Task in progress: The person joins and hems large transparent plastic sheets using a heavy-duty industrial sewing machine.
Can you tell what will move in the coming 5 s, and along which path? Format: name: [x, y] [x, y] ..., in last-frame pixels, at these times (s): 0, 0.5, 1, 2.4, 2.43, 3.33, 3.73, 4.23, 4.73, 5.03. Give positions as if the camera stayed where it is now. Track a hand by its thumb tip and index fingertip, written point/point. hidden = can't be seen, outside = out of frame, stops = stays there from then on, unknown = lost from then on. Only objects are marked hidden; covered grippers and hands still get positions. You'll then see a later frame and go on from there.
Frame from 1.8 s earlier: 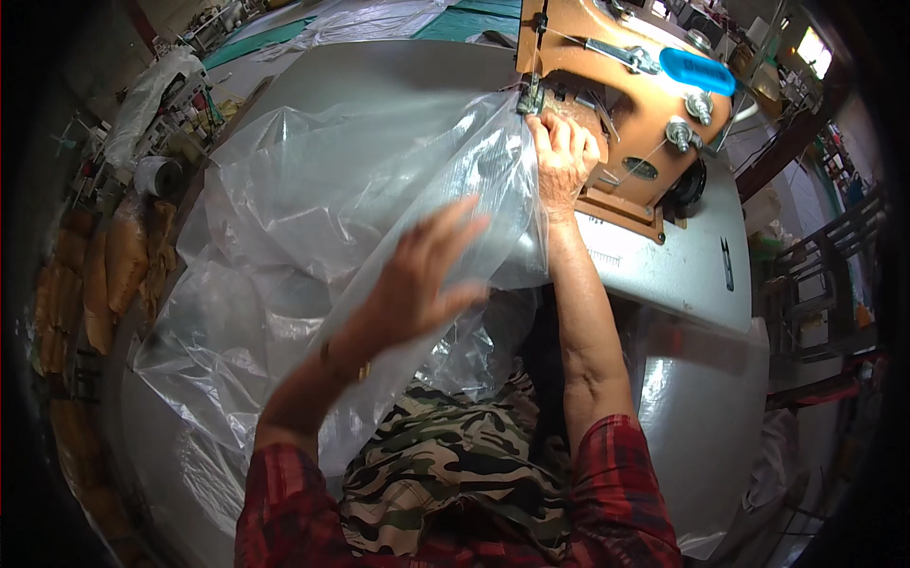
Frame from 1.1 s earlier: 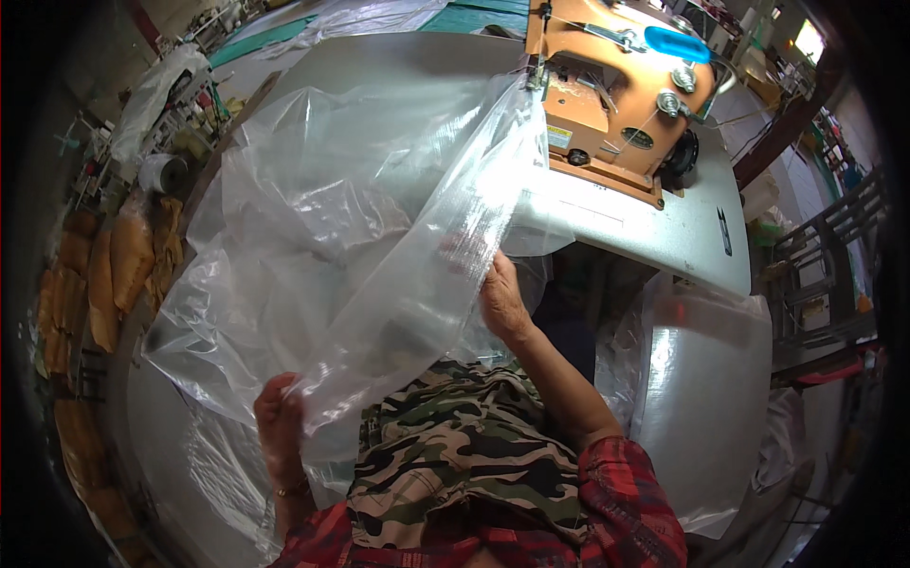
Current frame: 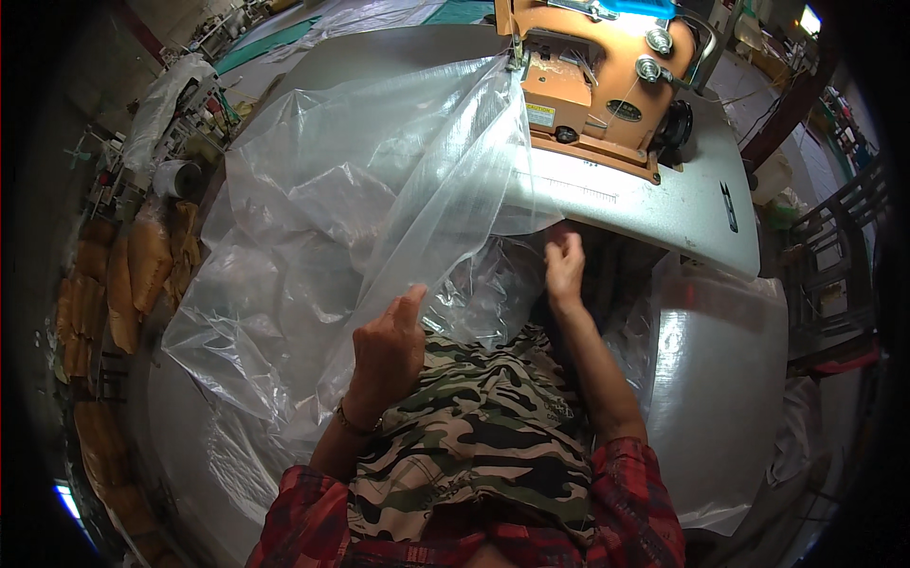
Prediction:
large transparent plastic sheet: [348, 234] [348, 218] [336, 243] [311, 210] [315, 208] [331, 259] [328, 263] [323, 263] stops
left hand: [421, 324]/[421, 293] [383, 294]/[380, 283] [437, 332]/[441, 319] [394, 320]/[399, 308] [400, 319]/[404, 307] [434, 312]/[432, 291] [446, 302]/[433, 283] [425, 298]/[425, 284] [432, 301]/[432, 272] [435, 298]/[440, 268]
right hand: [548, 244]/[551, 245] [522, 273]/[526, 263] [441, 386]/[452, 378] [320, 264]/[309, 244] [351, 271]/[343, 256] [445, 259]/[451, 256] [461, 276]/[450, 263] [458, 271]/[452, 262] [444, 256]/[431, 249] [448, 254]/[440, 245]

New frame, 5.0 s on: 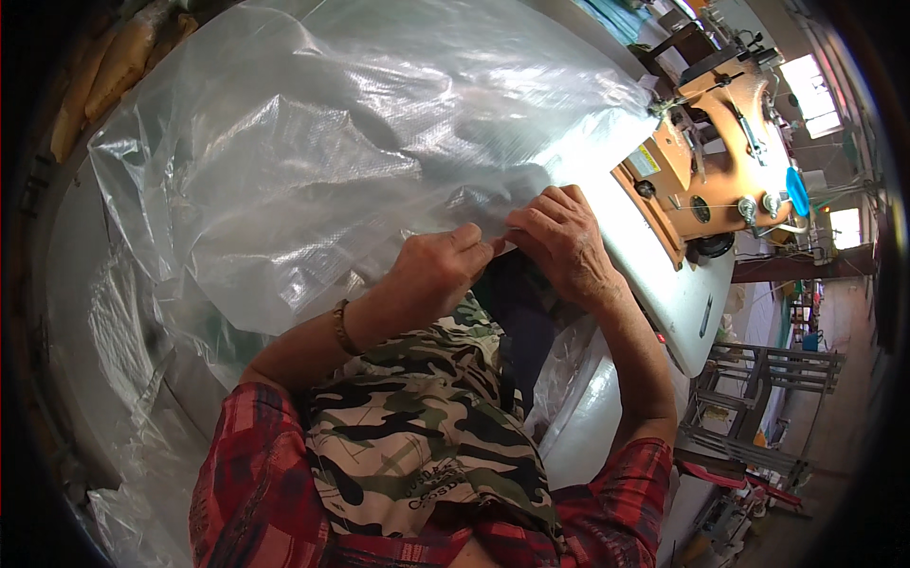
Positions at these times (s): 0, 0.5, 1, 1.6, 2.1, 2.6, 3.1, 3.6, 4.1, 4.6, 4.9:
large transparent plastic sheet: [355, 153] [376, 120] [406, 113] [446, 100] [466, 88] [458, 95] [391, 110] [395, 107] [406, 133] [421, 128] [422, 134]
left hand: [476, 266]/[502, 242] [463, 254]/[494, 234] [468, 278]/[499, 259] [476, 279]/[502, 264] [546, 201]/[562, 197] [588, 173]/[606, 146] [341, 281]/[343, 264] [284, 279]/[290, 288] [397, 306]/[416, 286] [461, 318]/[473, 300] [464, 313]/[466, 298]
right hand: [515, 232]/[517, 220] [552, 202]/[573, 191] [597, 150]/[629, 133] [602, 149]/[586, 152] [605, 139]/[586, 140] [613, 142]/[595, 133] [481, 263]/[473, 264] [491, 267]/[504, 230] [415, 293]/[440, 244] [504, 238]/[498, 205] [442, 291]/[432, 296]

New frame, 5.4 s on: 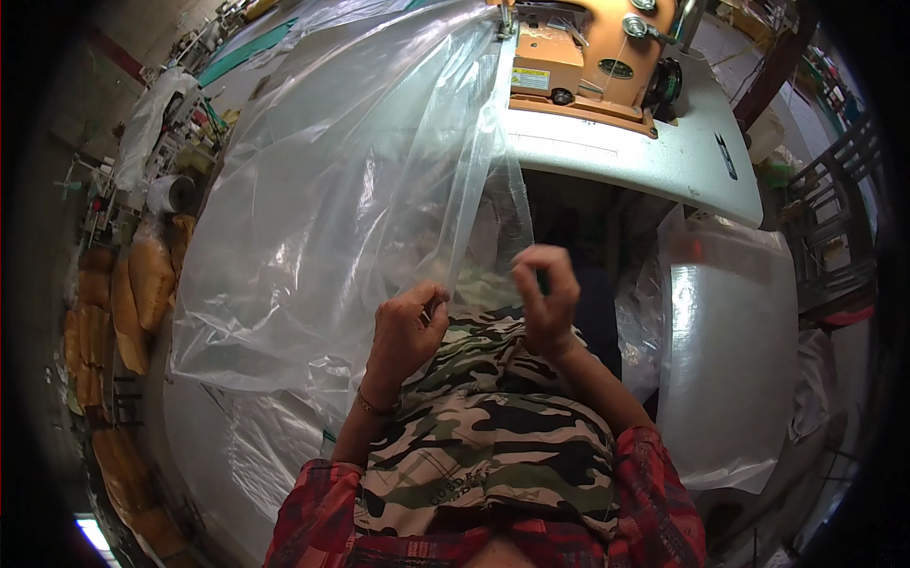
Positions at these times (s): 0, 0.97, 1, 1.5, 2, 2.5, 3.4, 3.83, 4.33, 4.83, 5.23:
large transparent plastic sheet: [341, 213] [323, 238] [321, 244] [325, 248] [334, 250] [342, 260] [325, 302] [329, 304] [328, 284] [329, 234] [334, 262]
left hand: [444, 306]/[440, 301] [353, 324]/[347, 320] [354, 324]/[348, 320] [368, 333]/[367, 331] [395, 348]/[388, 350] [407, 366]/[407, 361] [419, 382]/[424, 365] [418, 385]/[425, 363] [396, 353]/[400, 358] [396, 383]/[399, 371] [440, 335]/[437, 336]
right hand: [509, 277]/[515, 272] [498, 319]/[510, 289] [501, 312]/[511, 284] [386, 348]/[371, 327] [393, 400]/[388, 387] [519, 309]/[536, 293] [435, 381]/[424, 372] [429, 381]/[419, 374] [428, 374]/[413, 361] [302, 236]/[281, 218] [463, 291]/[462, 284]

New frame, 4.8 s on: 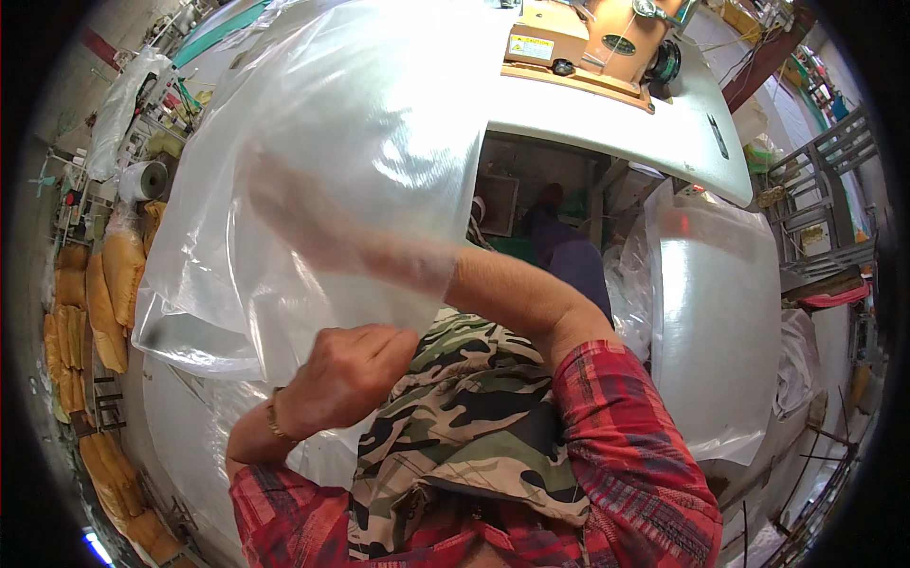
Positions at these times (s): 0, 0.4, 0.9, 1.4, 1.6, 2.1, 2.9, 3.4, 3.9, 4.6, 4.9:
large transparent plastic sheet: [320, 192] [317, 229] [333, 255] [339, 260] [332, 267] [318, 270] [312, 184] [319, 158] [336, 170] [340, 140] [346, 132]
left hand: [399, 357]/[404, 343] [433, 304]/[430, 306] [444, 316]/[447, 321] [444, 330]/[426, 294] [440, 327]/[424, 291] [431, 313]/[412, 293] [413, 319]/[420, 293] [407, 317]/[416, 293] [457, 319]/[464, 296] [471, 220]/[479, 199] [485, 153]/[489, 142]
right hand: [286, 198]/[263, 178] [454, 258]/[453, 251] [469, 295]/[447, 294] [468, 310]/[453, 307] [461, 310]/[444, 307] [436, 292]/[432, 280] [463, 199]/[473, 180] [481, 140]/[493, 119] [493, 83]/[514, 83] [497, 55]/[491, 78] [497, 54]/[489, 76]

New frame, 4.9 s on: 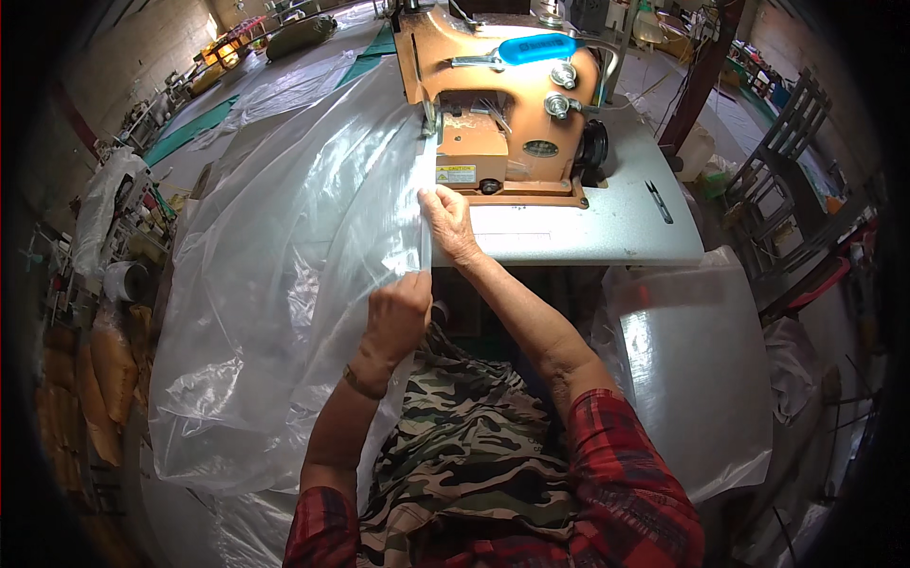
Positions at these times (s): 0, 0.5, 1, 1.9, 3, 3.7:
large transparent plastic sheet: [299, 291] [286, 287] [282, 281] [285, 278] [288, 267] [286, 265]
left hand: [425, 292]/[426, 281] [425, 222]/[428, 208] [425, 188]/[424, 180] [434, 208]/[431, 206] [467, 303]/[482, 283] [414, 229]/[419, 212]
right hand: [421, 188]/[420, 210] [444, 185]/[443, 164] [435, 175]/[430, 158] [428, 177]/[433, 163] [442, 182]/[435, 163] [436, 178]/[431, 165]

